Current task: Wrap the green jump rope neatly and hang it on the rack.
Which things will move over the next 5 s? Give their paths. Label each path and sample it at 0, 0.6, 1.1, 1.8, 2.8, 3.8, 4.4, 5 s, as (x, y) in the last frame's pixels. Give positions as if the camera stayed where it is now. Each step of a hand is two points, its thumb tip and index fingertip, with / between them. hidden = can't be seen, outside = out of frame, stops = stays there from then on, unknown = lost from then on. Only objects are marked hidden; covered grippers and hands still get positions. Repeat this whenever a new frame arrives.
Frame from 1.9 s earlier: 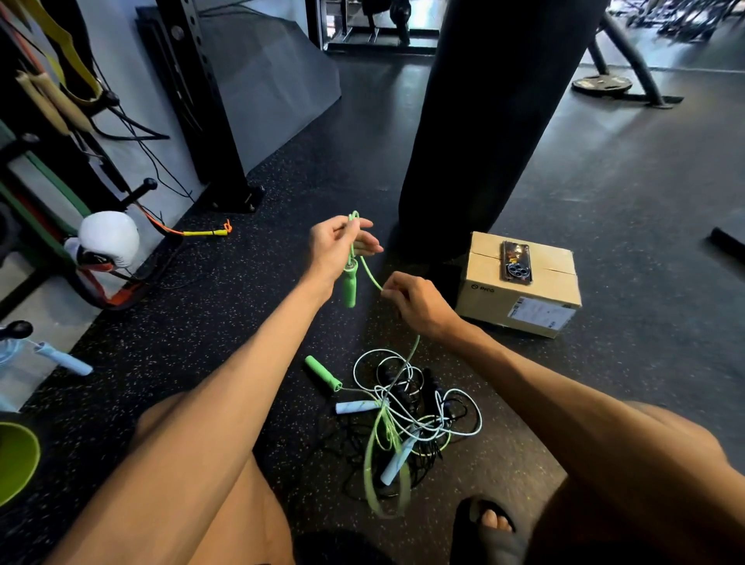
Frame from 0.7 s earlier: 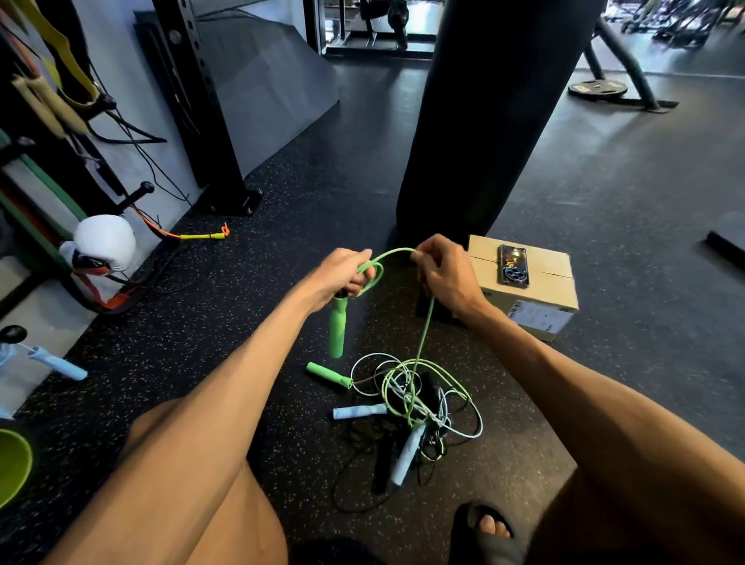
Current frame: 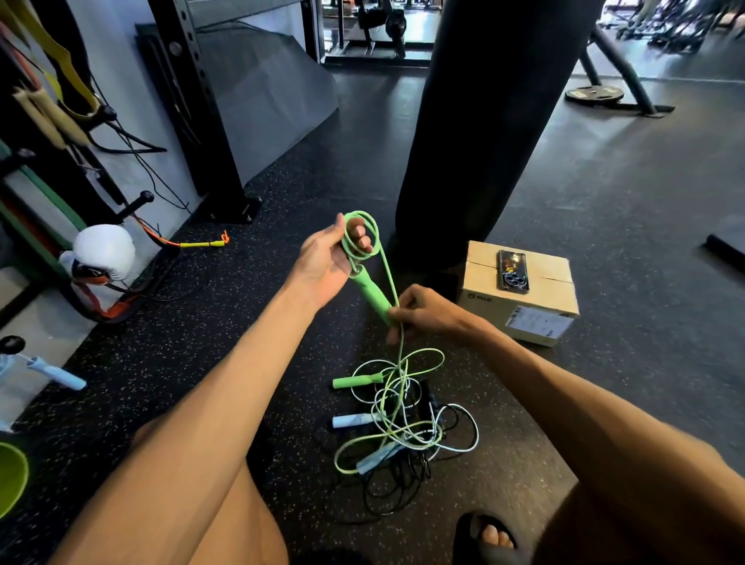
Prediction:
green jump rope: (363, 247) (361, 265) (388, 292) (363, 251) (386, 302) (352, 254) (386, 292) (352, 263)
left hand: (347, 219)/(365, 225) (362, 243)/(370, 254) (388, 266)/(388, 289) (358, 229)/(370, 234) (395, 273)/(382, 296) (356, 239)/(366, 244) (393, 262)/(387, 290) (339, 229)/(357, 232)
right hand: (389, 310)/(398, 316) (377, 292)/(376, 299) (397, 260)/(408, 265) (393, 314)/(404, 321) (401, 258)/(404, 268) (387, 301)/(387, 304) (402, 262)/(410, 265) (398, 311)/(401, 311)

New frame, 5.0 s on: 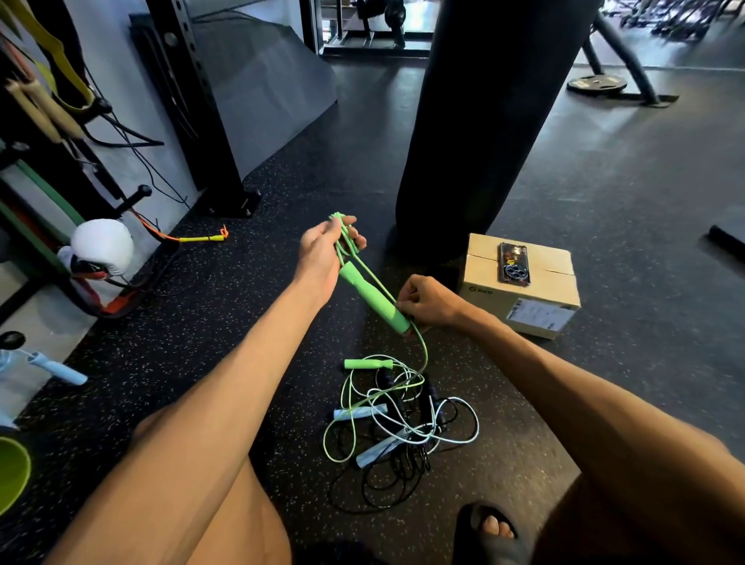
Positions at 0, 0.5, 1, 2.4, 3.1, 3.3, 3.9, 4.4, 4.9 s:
green jump rope: (352, 256) (364, 246) (387, 281) (386, 296) (357, 253) (357, 244) (380, 297) (384, 257) (340, 239)
left hand: (338, 221)/(356, 225) (368, 252)/(374, 265) (389, 246)/(382, 274) (398, 266)/(383, 292) (352, 222)/(367, 227) (363, 235)/(368, 243) (393, 271)/(386, 296) (372, 226)/(380, 241) (345, 230)/(349, 237)
right hand: (398, 304)/(402, 304) (390, 274)/(389, 278) (402, 252)/(413, 257) (407, 251)/(408, 258) (398, 307)/(405, 315) (393, 301)/(394, 303) (389, 274)/(405, 270) (409, 270)/(413, 272) (389, 303)/(393, 305)

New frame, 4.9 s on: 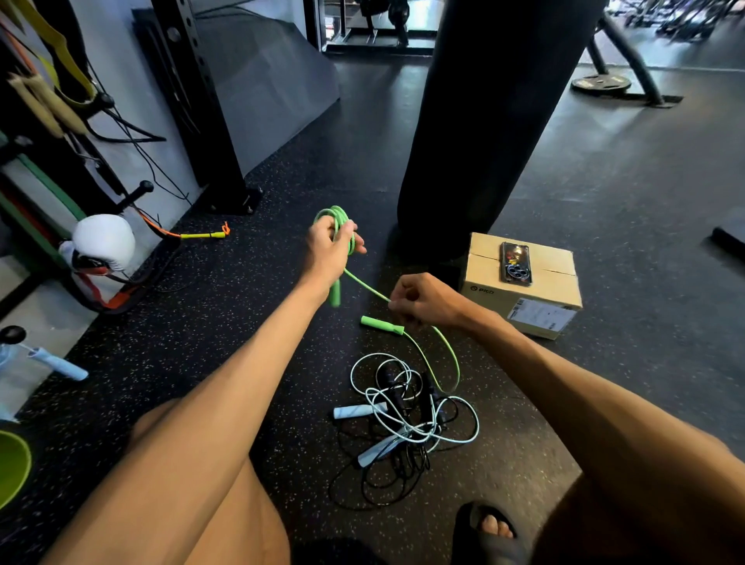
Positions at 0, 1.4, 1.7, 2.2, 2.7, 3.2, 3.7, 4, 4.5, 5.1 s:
green jump rope: (342, 237) (355, 251) (350, 245) (383, 288) (391, 261) (353, 247) (372, 259) (380, 294) (397, 281) (376, 254)
left hand: (348, 227)/(351, 234) (343, 223)/(356, 226) (353, 227)/(359, 235) (396, 266)/(395, 292) (382, 230)/(389, 249) (343, 214)/(355, 221) (381, 256)/(373, 270) (397, 273)/(398, 296) (393, 242)/(391, 264) (370, 223)/(383, 237)
right hand: (390, 301)/(395, 303) (402, 306)/(410, 312) (385, 291)/(387, 296) (402, 252)/(408, 258) (413, 250)/(415, 264) (400, 305)/(410, 305) (390, 276)/(388, 283) (404, 254)/(408, 257) (416, 253)/(416, 266) (403, 282)/(403, 292)

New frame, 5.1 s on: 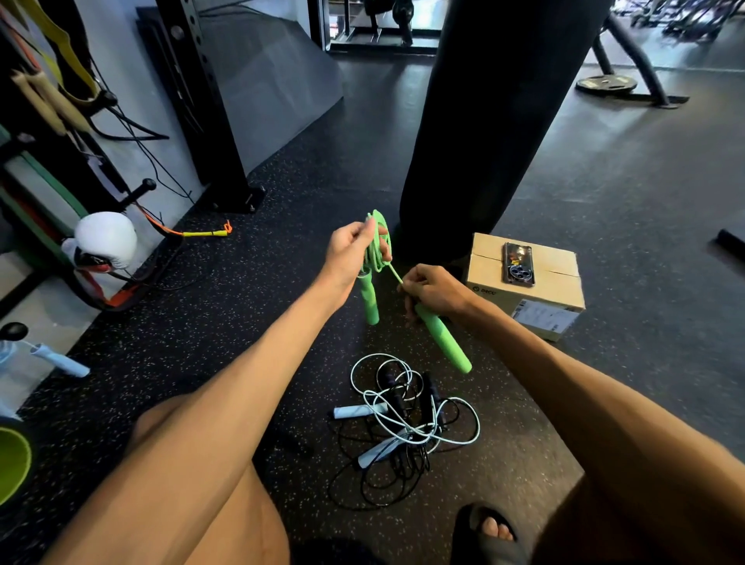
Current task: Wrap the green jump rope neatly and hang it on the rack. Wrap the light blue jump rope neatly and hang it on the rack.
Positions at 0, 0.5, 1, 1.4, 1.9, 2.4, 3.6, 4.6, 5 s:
green jump rope: (377, 254) (401, 260) (389, 264) (344, 255) (255, 260) (117, 314) (10, 343) (50, 355) (50, 355)
left hand: (371, 222)/(384, 237) (411, 266)/(409, 267) (374, 247)/(368, 238) (331, 231)/(337, 239) (226, 241)/(231, 253) (85, 302)/(93, 309) outside (270, 337)/(273, 335) (351, 392)/(351, 385)
right hand: (404, 282)/(404, 292) (409, 238)/(395, 272) (397, 237)/(396, 254) (350, 227)/(356, 246) (246, 234)/(258, 246) (122, 292)/(120, 296) (27, 329)/(23, 324) (301, 331)/(299, 335) (373, 383)/(375, 382)

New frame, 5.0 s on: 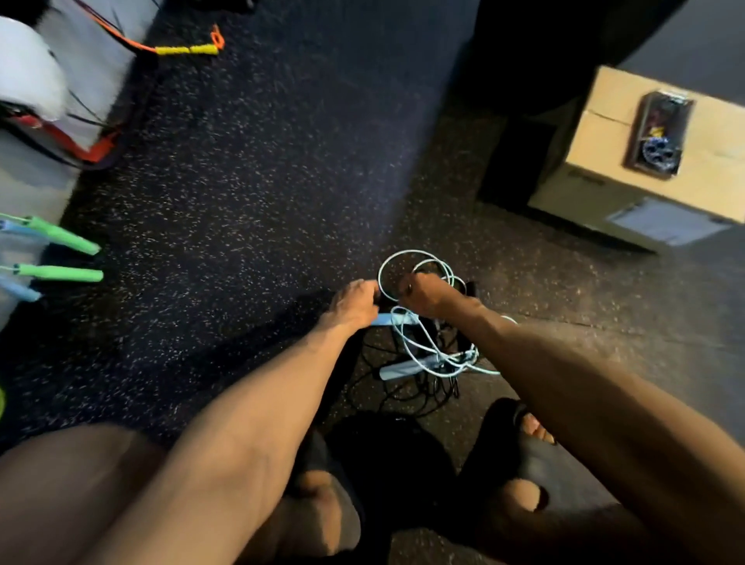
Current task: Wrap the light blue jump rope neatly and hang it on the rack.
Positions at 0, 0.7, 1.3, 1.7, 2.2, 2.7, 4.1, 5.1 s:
light blue jump rope: (425, 338) (415, 339) (438, 208) (496, 151) (509, 195) (510, 114) (451, 149) (458, 130)
left hand: (375, 307)/(376, 296) (355, 317)/(360, 305) (381, 231)/(383, 214) (396, 121)/(434, 134) (499, 173)/(496, 158) (445, 133)/(468, 127) outside/(519, 9) (479, 59)/(498, 124)
right hand: (404, 301)/(406, 296) (425, 318)/(429, 305) (442, 199)/(443, 178) (458, 148)/(463, 138) (422, 215)/(439, 209) (517, 157)/(548, 143) (460, 207)/(464, 213) (570, 33)/(562, 50)

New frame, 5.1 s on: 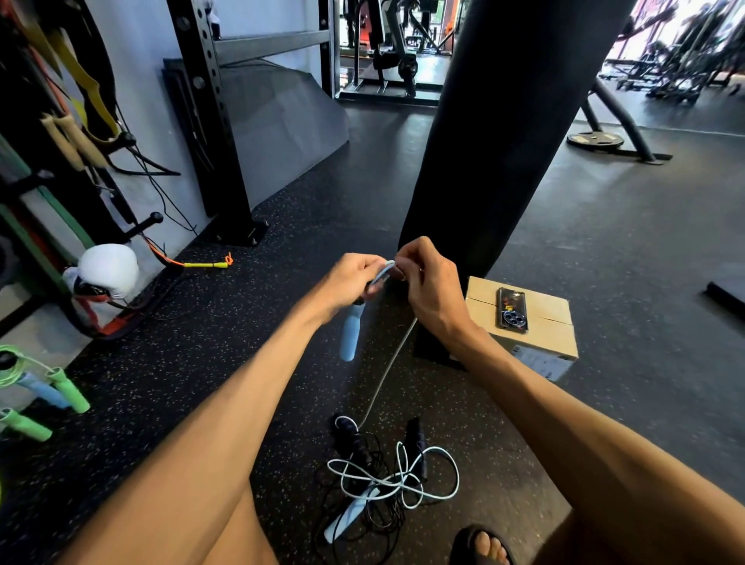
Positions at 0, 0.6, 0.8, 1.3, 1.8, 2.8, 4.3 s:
light blue jump rope: (375, 280) (379, 278) (374, 276) (359, 267) (352, 266) (384, 303) (358, 266)
left hand: (383, 263)/(394, 284) (372, 238)/(379, 256) (361, 235)/(377, 249) (344, 236)/(354, 250) (337, 228)/(357, 232) (388, 269)/(375, 291) (340, 235)/(356, 238)
right hand: (406, 256)/(406, 260) (391, 294)/(393, 301) (388, 332)/(396, 333) (436, 247)/(429, 253) (391, 302)/(391, 312) (399, 280)/(406, 282) (394, 303)/(392, 303)

